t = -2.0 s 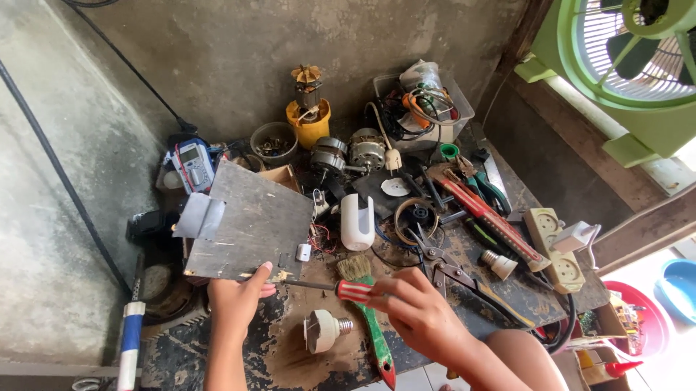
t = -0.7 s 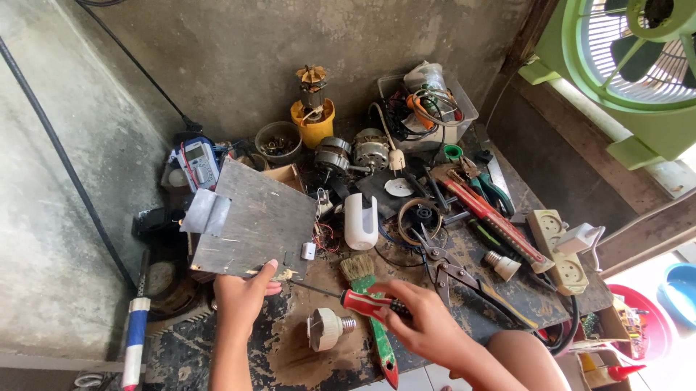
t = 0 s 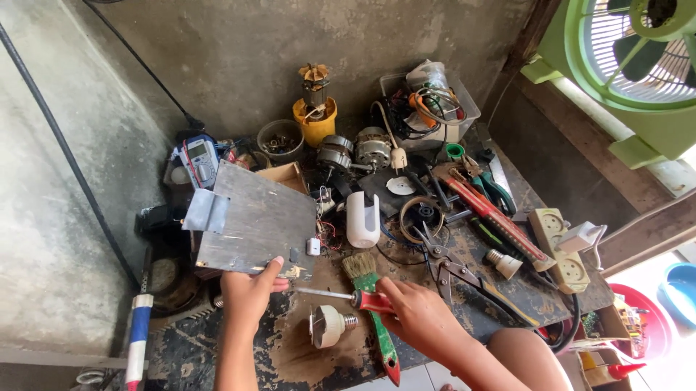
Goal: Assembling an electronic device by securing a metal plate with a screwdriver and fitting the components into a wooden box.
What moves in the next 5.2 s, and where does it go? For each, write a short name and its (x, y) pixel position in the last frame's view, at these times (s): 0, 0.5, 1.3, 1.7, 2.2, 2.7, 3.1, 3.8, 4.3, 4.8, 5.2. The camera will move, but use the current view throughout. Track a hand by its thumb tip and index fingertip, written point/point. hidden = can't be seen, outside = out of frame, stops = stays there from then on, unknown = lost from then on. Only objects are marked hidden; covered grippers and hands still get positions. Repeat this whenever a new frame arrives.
gray-faced plywood panel: (261, 224) (263, 219) (263, 211) (244, 226) (183, 233) (147, 270) (154, 299) (200, 323) (235, 341) stops
red-handled screwdriver: (364, 300) (385, 287) (391, 289) (396, 269) (405, 260) (404, 256) (404, 284) (391, 287) (403, 310) stops
green paintbrush with red tip: (374, 315) (374, 315) (374, 315) (374, 315) (374, 315) (374, 315) (374, 315) (374, 315) (376, 311) (388, 295) (389, 282)
wooden speaker box: (281, 180) (281, 180) (281, 180) (281, 180) (281, 180) (273, 232) (270, 238) (271, 248) stops
left hand: (278, 262)/(269, 255) (278, 262)/(268, 255) (261, 258)/(257, 265) (236, 264)/(225, 251) (198, 276)/(187, 274) (162, 306)/(144, 295) (162, 330)/(142, 315) unknown
right hand: (387, 315)/(385, 295) (402, 307)/(403, 283) (406, 305)/(407, 285) (409, 289)/(413, 270) (413, 281)/(416, 271) (412, 280)/(418, 269) (413, 307)/(424, 296) (395, 324)/(402, 303) (385, 362)/(378, 351) (392, 327)/(390, 315) (389, 306)/(389, 290)

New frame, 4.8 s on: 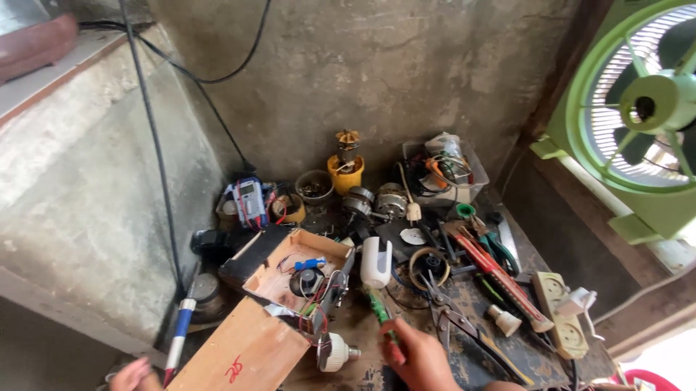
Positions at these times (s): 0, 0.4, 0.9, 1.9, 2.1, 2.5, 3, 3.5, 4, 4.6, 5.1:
green paintbrush with red tip: (384, 320) (388, 311) (385, 309) (408, 308) (407, 291) (327, 270) (334, 272) (331, 272) (355, 262) (360, 270) (372, 279)
right hand: (385, 351)/(384, 339) (385, 332)/(387, 318) (388, 331)/(387, 318) (417, 322)/(415, 311) (424, 299)/(421, 294) (338, 294)/(328, 274) (341, 285)/(338, 275) (343, 293)/(336, 277) (355, 290)/(348, 272) (363, 292)/(358, 276) (379, 288)/(373, 280)

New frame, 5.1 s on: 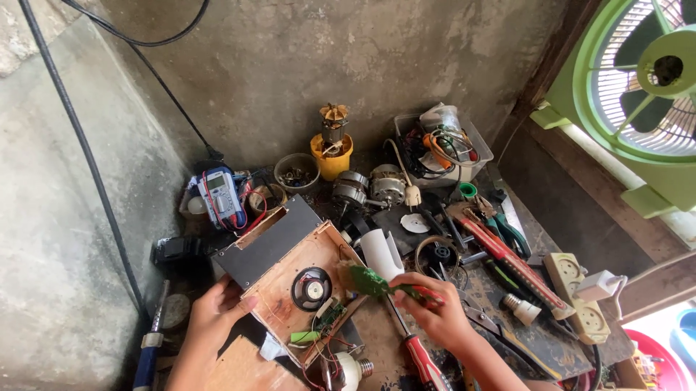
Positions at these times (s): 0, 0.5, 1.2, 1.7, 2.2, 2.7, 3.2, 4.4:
green paintbrush with red tip: (386, 288) (393, 288) (409, 323) (405, 311) (423, 316) (423, 312) (417, 322) (410, 325)
green circuit board: (329, 315) (329, 315) (328, 317) (344, 317) (380, 289) (397, 284) (392, 281) (361, 297)
right hand: (396, 298)/(387, 288) (406, 297)/(397, 291) (354, 335)/(341, 326) (368, 313)/(358, 298) (392, 262)/(391, 262) (407, 254)/(403, 252) (405, 259)/(397, 257) (383, 273)/(376, 265)

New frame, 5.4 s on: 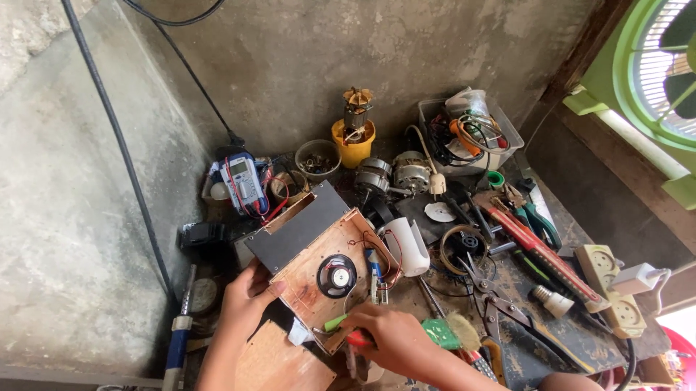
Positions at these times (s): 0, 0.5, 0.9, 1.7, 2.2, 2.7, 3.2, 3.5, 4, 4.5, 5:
green paintbrush with red tip: (427, 333) (423, 314) (433, 269) (427, 274) (438, 271) (440, 270) (462, 262) (421, 326) (421, 323) (419, 322) (428, 306)
green circuit board: (380, 290) (380, 290) (380, 290) (373, 291) (390, 286) (406, 298) stops
green battery: (335, 323) (342, 319) (345, 319) (348, 317) (373, 306) (440, 316) (432, 309) stops
U-shaped metal handle: hidden hidden (339, 327) (339, 327) (339, 327) (339, 327) (339, 327) (339, 327) (339, 324) (335, 327) (352, 318)
right hand: (361, 349)/(349, 330) (387, 313)/(372, 300) (408, 275)/(402, 266) (416, 293)/(408, 284) (426, 287)/(426, 293) (425, 289)/(424, 286) (440, 266)/(430, 252) (359, 343)/(361, 336) (372, 344)/(348, 322) (367, 330)/(353, 317) (375, 316)/(374, 314)

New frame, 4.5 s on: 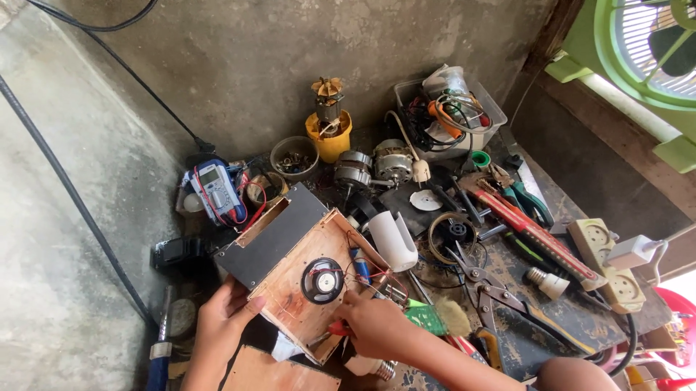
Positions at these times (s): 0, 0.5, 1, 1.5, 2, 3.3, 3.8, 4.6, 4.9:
green paintbrush with red tip: (411, 319) (419, 302) (420, 297) (486, 229) (505, 256) (341, 293) (314, 318) (332, 308) (356, 315)
U-shaped metal handle: (319, 340) (336, 328) (329, 321) (424, 231) (444, 276) (440, 291) stops
right hand: (359, 333)/(343, 321) (366, 318)/(364, 315) (361, 302)/(362, 307) (450, 239)/(444, 230) (468, 269)/(470, 257) (357, 320)/(343, 304) (333, 348)/(322, 327) (357, 337)/(340, 318) (376, 334)/(359, 319)

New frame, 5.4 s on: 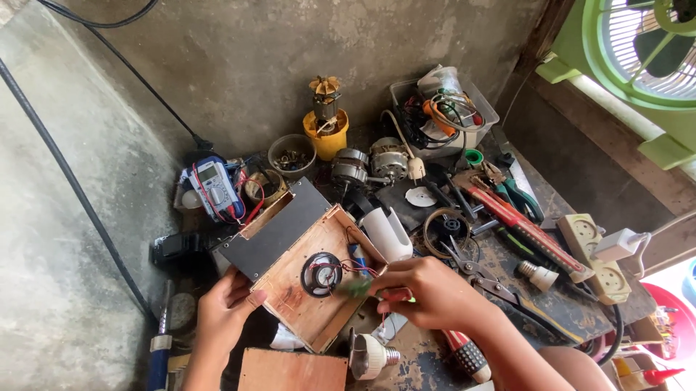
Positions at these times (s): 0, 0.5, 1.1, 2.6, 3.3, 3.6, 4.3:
green paintbrush with red tip: (370, 289) (378, 276) (432, 284) (420, 265) (408, 268) (385, 238) (473, 320)
blue battery: (358, 258) (358, 258) (358, 258) (358, 258) (362, 246) (364, 241) hidden
right hand: (380, 310)/(364, 299) (394, 295)/(381, 283) (387, 293)/(381, 267) (400, 274)/(385, 259) (354, 263)/(366, 258) (370, 264)/(367, 233) (414, 321)/(418, 303)

